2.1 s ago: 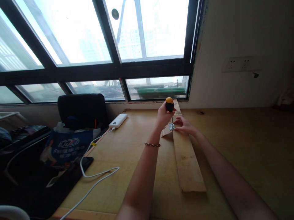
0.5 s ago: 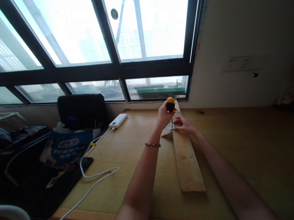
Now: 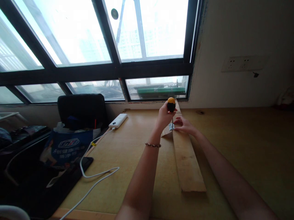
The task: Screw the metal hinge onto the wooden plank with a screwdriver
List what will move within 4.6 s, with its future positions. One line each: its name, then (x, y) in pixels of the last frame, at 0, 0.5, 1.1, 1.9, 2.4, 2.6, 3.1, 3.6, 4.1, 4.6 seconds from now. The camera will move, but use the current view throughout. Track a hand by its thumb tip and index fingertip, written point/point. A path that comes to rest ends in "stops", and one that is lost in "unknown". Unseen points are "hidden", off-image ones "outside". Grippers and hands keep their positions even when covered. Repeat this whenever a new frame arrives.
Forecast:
black and yellow screwdriver: (172, 111) (172, 111) (170, 111) (171, 111) (168, 113) (167, 113) (148, 105) (150, 106) (158, 108) (161, 109)
left hand: (176, 113)/(174, 104) (175, 114)/(174, 105) (178, 113)/(171, 111) (179, 111)/(169, 105) (177, 116)/(171, 108) (177, 116)/(172, 108) (157, 107)/(153, 103) (159, 108)/(155, 103) (165, 110)/(162, 106) (168, 112)/(164, 108)

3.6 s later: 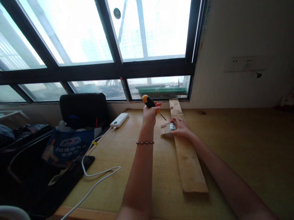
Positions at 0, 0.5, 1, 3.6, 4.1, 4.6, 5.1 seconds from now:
black and yellow screwdriver: (152, 105) (160, 108) (163, 109) hidden (155, 147) (191, 163) (216, 137)
left hand: (161, 107)/(157, 103) (167, 110)/(164, 105) (170, 112)/(166, 107) unknown

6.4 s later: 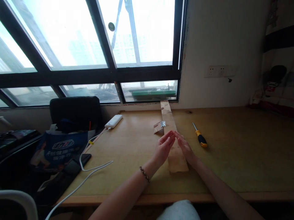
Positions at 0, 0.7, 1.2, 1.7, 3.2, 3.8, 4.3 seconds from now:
left hand: (171, 139)/(171, 131) (172, 138)/(172, 131) (173, 141)/(172, 131) (172, 139)/(172, 133) (160, 129)/(160, 128) (161, 130)/(158, 126) (161, 131)/(158, 124)
right hand: (178, 139)/(172, 132) (180, 137)/(173, 131) (180, 138)/(173, 132) (179, 137)/(173, 133) (172, 135)/(169, 130) stops

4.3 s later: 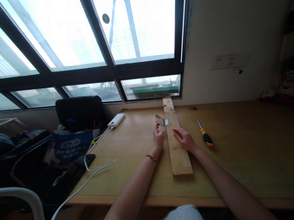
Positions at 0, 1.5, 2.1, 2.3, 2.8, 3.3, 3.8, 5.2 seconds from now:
small wooden piece with metal hinge: (160, 120) (171, 122) (172, 122) (173, 122) (172, 120) (168, 116) (162, 118) (158, 124)
left hand: (164, 130)/(160, 123) (163, 133)/(167, 124) (163, 132)/(166, 123) (167, 132)/(172, 127) (170, 132)/(174, 127) (170, 130)/(170, 123) (167, 129)/(166, 123) (163, 127)/(165, 125)
right hand: (175, 135)/(172, 129) (176, 133)/(177, 124) (175, 133)/(181, 122) (176, 132)/(181, 122) (180, 129)/(182, 120) (178, 130)/(181, 120) stops

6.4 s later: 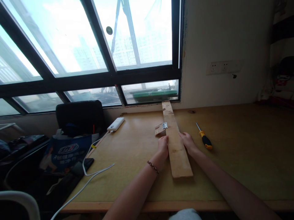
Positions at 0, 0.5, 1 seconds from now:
long wooden plank: (175, 139) (175, 139) (182, 138)
small wooden piece with metal hinge: (159, 130) (159, 130) (165, 124)
left hand: (170, 136)/(171, 137) (171, 137)/(170, 136) (177, 137)/(177, 135)
right hand: (178, 132)/(179, 132) (177, 136)/(176, 138) unknown

